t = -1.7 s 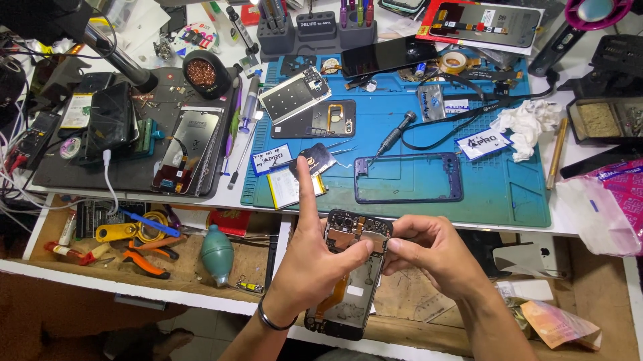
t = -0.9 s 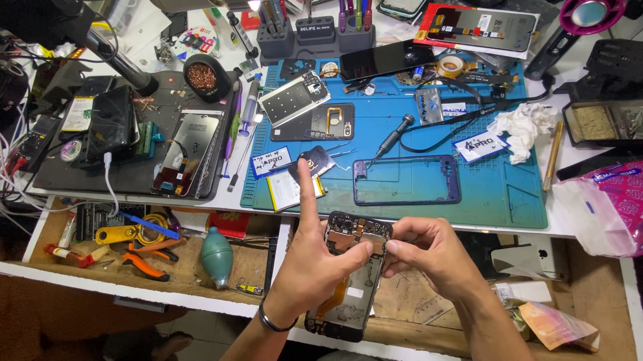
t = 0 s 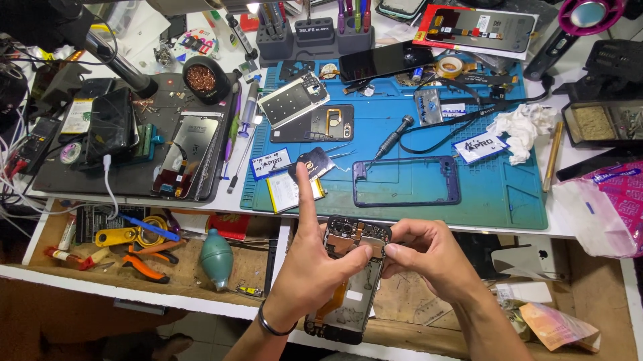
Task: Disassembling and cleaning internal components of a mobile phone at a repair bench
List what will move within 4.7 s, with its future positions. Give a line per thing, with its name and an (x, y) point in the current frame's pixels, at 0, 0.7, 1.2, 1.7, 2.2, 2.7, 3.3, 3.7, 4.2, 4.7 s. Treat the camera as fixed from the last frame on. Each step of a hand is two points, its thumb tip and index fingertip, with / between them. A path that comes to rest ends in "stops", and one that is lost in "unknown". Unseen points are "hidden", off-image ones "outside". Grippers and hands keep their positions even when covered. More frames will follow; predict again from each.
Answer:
opened phone with orange ribbon cable: (348, 280) (349, 278) (350, 277) (351, 272) (354, 266) stops
left hand: (367, 246)/(299, 163) (370, 244)/(300, 161) (371, 244)/(304, 163) (370, 241)/(297, 166) (372, 236)/(293, 167) (374, 235)/(290, 167) stops
right hand: (386, 250)/(389, 250) (389, 248)/(389, 249) (388, 246)/(390, 250) (380, 245)/(375, 245) (380, 245)/(376, 251) (382, 244)/(373, 248) (382, 243)/(374, 252) (382, 243)/(377, 255) (382, 243)/(375, 255) (386, 243)/(379, 258)

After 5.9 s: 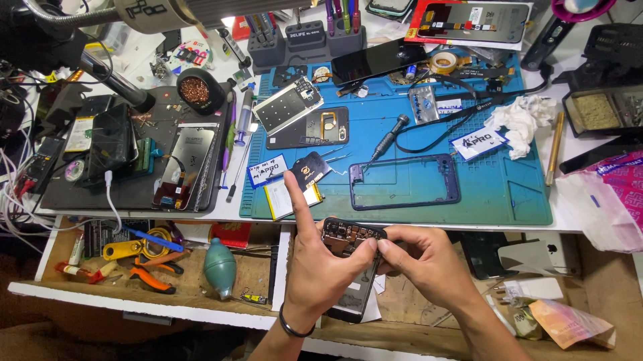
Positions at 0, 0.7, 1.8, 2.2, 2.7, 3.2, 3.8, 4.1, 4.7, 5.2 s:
opened phone with orange ribbon cable: (349, 270) (348, 270) (380, 234) (386, 238) (381, 251) (378, 248) (378, 248) (377, 249) (370, 253) (369, 251)
left hand: (370, 240)/(282, 172) (369, 236)/(288, 172) (343, 239)/(358, 216) (346, 249)/(361, 223) (344, 267)/(324, 216) (417, 280)/(408, 228) (417, 280)/(409, 227) (410, 276)/(388, 216) (390, 238)/(321, 163) (390, 235)/(313, 162)
right hand: (378, 245)/(371, 255) (379, 243)/(379, 260) (428, 206)/(410, 208) (418, 218)/(419, 226) (407, 230)/(416, 251) (395, 231)/(403, 258) (393, 233)/(391, 251) (394, 235)/(401, 257) (388, 240)/(400, 262) (390, 241)/(391, 258)

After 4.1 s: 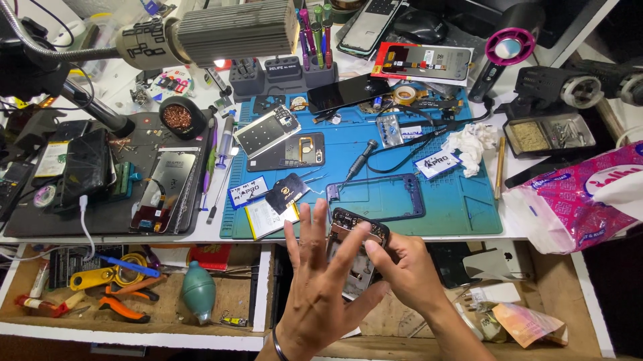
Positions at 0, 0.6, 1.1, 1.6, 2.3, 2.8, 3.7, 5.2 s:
opened phone with orange ribbon cable: (355, 259) (349, 262) (347, 261) (351, 260) (356, 282) (360, 295) (365, 298) (366, 305)
left hand: (385, 280)/(363, 225) (366, 245)/(302, 181) (365, 244)/(294, 180) (362, 249)/(286, 181) (328, 235)/(337, 226) (324, 246)/(326, 256) (326, 248)/(328, 249) (335, 254)/(325, 258)
right hand: (370, 245)/(377, 265) (365, 249)/(376, 270) (366, 250)/(368, 267) (371, 244)/(360, 248) (378, 250)/(369, 258) (370, 260)/(379, 275) (370, 255)/(374, 273) (366, 262)/(375, 280)

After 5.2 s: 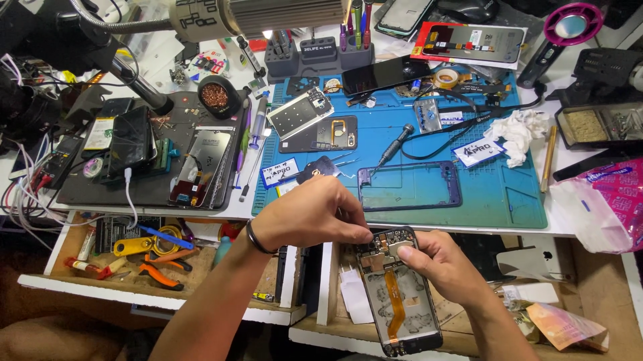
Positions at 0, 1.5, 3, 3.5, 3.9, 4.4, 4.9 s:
opened phone with orange ribbon cable: (399, 291) (419, 241) (406, 236) (402, 237) (400, 245) stops
teal rubber air blower: (222, 253) (222, 253) (297, 293) (343, 173) (391, 186) (387, 184) (385, 183)
left hand: (370, 237)/(359, 241) (306, 218)/(309, 206) (255, 308)/(292, 237) (284, 172)/(319, 123) (367, 167)/(397, 165) (360, 153)/(389, 164) (352, 145)/(387, 166)
right hand: (399, 249)/(406, 268) (439, 208)/(431, 208) (432, 200)/(433, 217) (423, 199)/(426, 220) (413, 205)/(410, 225) (411, 207)/(405, 224) (412, 209)/(407, 230)

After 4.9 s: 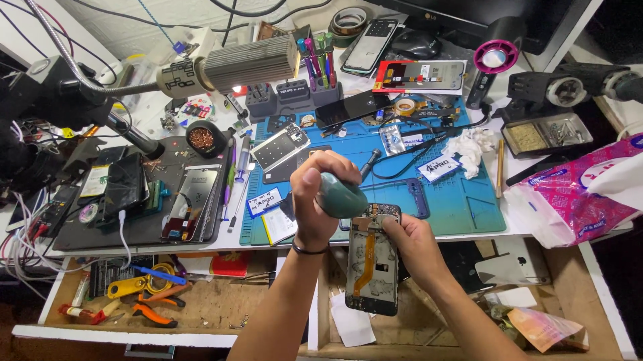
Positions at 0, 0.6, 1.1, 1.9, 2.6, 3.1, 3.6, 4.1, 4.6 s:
teal rubber air blower: (341, 198) (344, 200) (329, 202) (337, 204) (342, 205) (343, 206) (339, 207) (291, 182) (291, 188)
left hand: (312, 169)/(347, 184) (323, 174)/(351, 188) (301, 178)/(333, 191) (317, 179)/(339, 194) (326, 174)/(341, 199) (323, 178)/(343, 198) (322, 182)/(342, 195) (247, 165)/(277, 153) (261, 169)/(287, 151)

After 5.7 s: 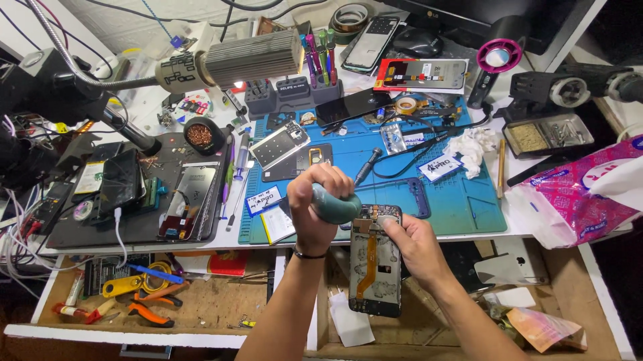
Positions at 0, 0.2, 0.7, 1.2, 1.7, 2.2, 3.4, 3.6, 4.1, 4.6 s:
teal rubber air blower: (334, 205) (335, 203) (347, 205) (342, 204) (327, 201) (343, 205) (349, 207) (345, 209) (281, 181) (327, 201)
left hand: (302, 181)/(333, 198) (304, 185)/(337, 188) (322, 187)/(350, 191) (316, 185)/(344, 191) (293, 178)/(325, 190) (320, 185)/(343, 196) (333, 188)/(356, 195) (319, 183)/(339, 202) (248, 172)/(275, 161) (282, 179)/(337, 183)

